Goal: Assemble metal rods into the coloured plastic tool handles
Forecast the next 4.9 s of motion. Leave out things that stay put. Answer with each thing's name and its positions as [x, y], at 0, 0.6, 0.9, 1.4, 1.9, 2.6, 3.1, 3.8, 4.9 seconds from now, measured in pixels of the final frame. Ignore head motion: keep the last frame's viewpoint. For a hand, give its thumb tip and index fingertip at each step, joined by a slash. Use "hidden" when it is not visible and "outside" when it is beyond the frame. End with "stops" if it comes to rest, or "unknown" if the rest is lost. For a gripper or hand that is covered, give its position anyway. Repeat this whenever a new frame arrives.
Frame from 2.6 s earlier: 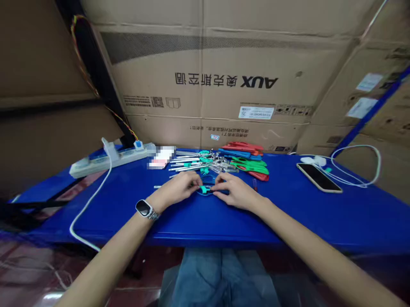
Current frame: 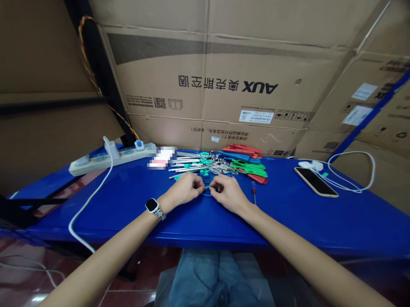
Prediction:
left hand: [202, 188]/[202, 192] [203, 186]/[200, 191] [203, 186]/[201, 191] [202, 185]/[201, 190] [203, 185]/[203, 189] [206, 193]/[209, 187] [215, 194]/[217, 185] [214, 195]/[219, 188] [212, 194]/[215, 190]
right hand: [212, 188]/[211, 190] [212, 187]/[209, 189] [212, 187]/[208, 188] [213, 187]/[209, 187] [212, 189]/[209, 186] [217, 174]/[216, 175] [220, 183]/[218, 181] [225, 187]/[219, 189] [221, 188]/[218, 189]

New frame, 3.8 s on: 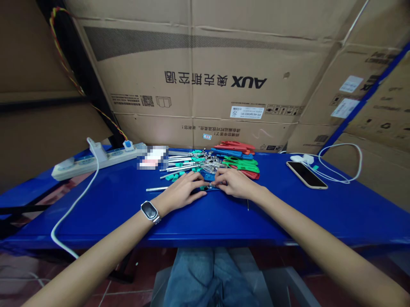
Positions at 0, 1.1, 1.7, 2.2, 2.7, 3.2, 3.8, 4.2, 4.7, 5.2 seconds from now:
blue tool handle with metal rod and green trigger: [204, 188] [201, 189] [202, 188] [194, 186] [194, 186] [194, 186] [192, 186] [193, 187] [195, 188] [200, 187]
blue plastic handle cover half: hidden hidden hidden hidden [206, 165] [204, 182] [203, 186] [203, 186] [205, 186] [210, 187]
left hand: [207, 194]/[211, 187] [204, 193]/[208, 189] [203, 194]/[208, 189] [190, 175]/[194, 173] [183, 162]/[186, 163] [182, 163]/[184, 166] [191, 172]/[192, 176] [201, 194]/[201, 184] [203, 195]/[201, 184] [201, 189]/[201, 186]
right hand: [217, 186]/[212, 188] [213, 186]/[211, 188] [210, 177]/[209, 180] [209, 178]/[210, 175] [207, 170]/[208, 169] [200, 190]/[201, 181] [200, 193]/[200, 184] [201, 193]/[201, 185] [205, 190]/[205, 187] [206, 192]/[209, 187]

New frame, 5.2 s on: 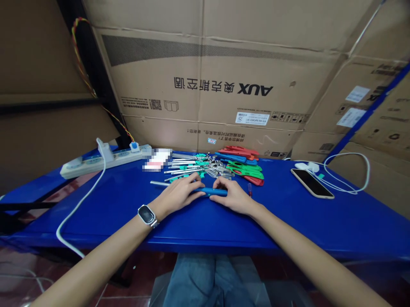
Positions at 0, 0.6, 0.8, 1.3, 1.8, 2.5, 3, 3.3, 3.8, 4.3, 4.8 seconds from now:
blue tool handle with metal rod and green trigger: [204, 191] [199, 175] [196, 169] [188, 169] [181, 164] [187, 170] [194, 173] [195, 175] [197, 178] [198, 180] [197, 177]
blue plastic handle cover half: [214, 192] [210, 180] [207, 180] [184, 189] hidden hidden hidden hidden hidden hidden hidden
left hand: [205, 193]/[205, 190] [196, 174]/[195, 166] [191, 162]/[191, 166] [194, 153]/[194, 157] [185, 161]/[187, 160] [191, 169]/[190, 169] [195, 176]/[194, 176] [196, 178]/[195, 177] [199, 181]/[198, 180] [201, 183]/[199, 184] [202, 182]/[200, 167]
right hand: [210, 197]/[213, 192] [213, 186]/[211, 187] [215, 182]/[216, 192] [193, 183]/[192, 192] [187, 180]/[188, 179] [206, 166]/[209, 175] [218, 160]/[221, 173] [231, 154]/[235, 167] [226, 158]/[232, 171] [222, 163]/[229, 173] [210, 169]/[212, 170]

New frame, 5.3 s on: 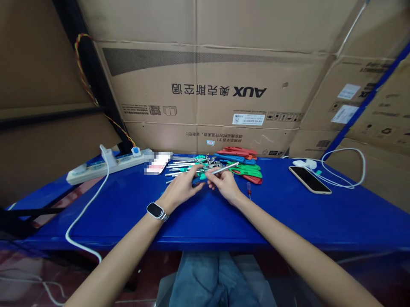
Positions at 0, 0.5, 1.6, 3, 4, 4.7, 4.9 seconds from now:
blue tool handle with metal rod and green trigger: [201, 177] [206, 172] [217, 167] [189, 199] stops
blue plastic handle cover half: [195, 181] [195, 177] [207, 175] hidden [209, 197] stops
small screwdriver with purple handle: [249, 188] [249, 188] [249, 188] [252, 186] [209, 161] [217, 165] [224, 160]
left hand: [202, 184]/[205, 167] [193, 182]/[191, 179] [200, 188]/[204, 180] [237, 188]/[237, 191] [198, 170]/[195, 178] [199, 177]/[197, 180] [210, 192]/[205, 188]
right hand: [204, 174]/[207, 176] [214, 166]/[215, 169] [200, 176]/[202, 177] [246, 188]/[248, 182] [204, 164]/[207, 160] [209, 166]/[213, 166] [217, 162]/[221, 161]

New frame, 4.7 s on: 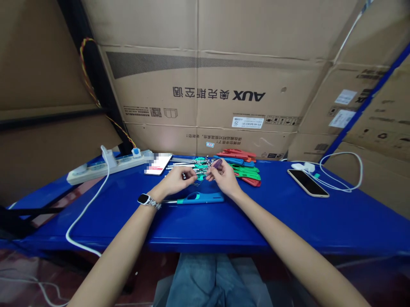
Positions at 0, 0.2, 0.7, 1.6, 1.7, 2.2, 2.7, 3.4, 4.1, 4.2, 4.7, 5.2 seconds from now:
blue tool handle with metal rod and green trigger: [188, 200] [189, 200] [188, 197] [189, 197] [189, 197] [196, 193] [195, 194] [191, 195] stops
small screwdriver with purple handle: [215, 166] [223, 162] [225, 163] [222, 163] [222, 163] [222, 165] [218, 167] stops
left hand: [198, 178]/[196, 181] [209, 193]/[203, 189] [209, 186]/[205, 183] [207, 184]/[205, 186] [207, 183]/[206, 185] [215, 196]/[212, 189] [215, 196]/[211, 190] [211, 177]/[210, 174] [218, 159]/[219, 160] [221, 161]/[220, 160] [222, 161]/[223, 161] [220, 160]/[222, 164]
right hand: [208, 167]/[212, 167] [216, 163]/[220, 162] [218, 161]/[223, 162] [214, 162]/[219, 165] [213, 162]/[219, 166] [214, 165]/[220, 169] [211, 169]/[218, 172] [209, 170]/[219, 173] [214, 170]/[214, 171] [213, 171]/[218, 172] [213, 170]/[214, 174] [215, 167]/[211, 169]

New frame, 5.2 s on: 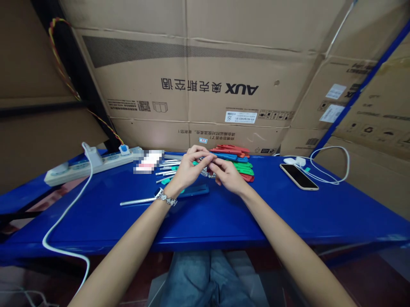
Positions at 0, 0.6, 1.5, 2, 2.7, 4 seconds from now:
left hand: [212, 157]/[215, 160] [211, 155]/[214, 157] [214, 158]/[216, 161] [213, 157]/[216, 161] [205, 192]/[204, 187] [205, 193]/[204, 187]
right hand: [207, 164]/[203, 166] [207, 165]/[207, 167] [206, 168]/[205, 167] [206, 166]/[205, 165] [209, 159]/[202, 155] [203, 156]/[214, 162]

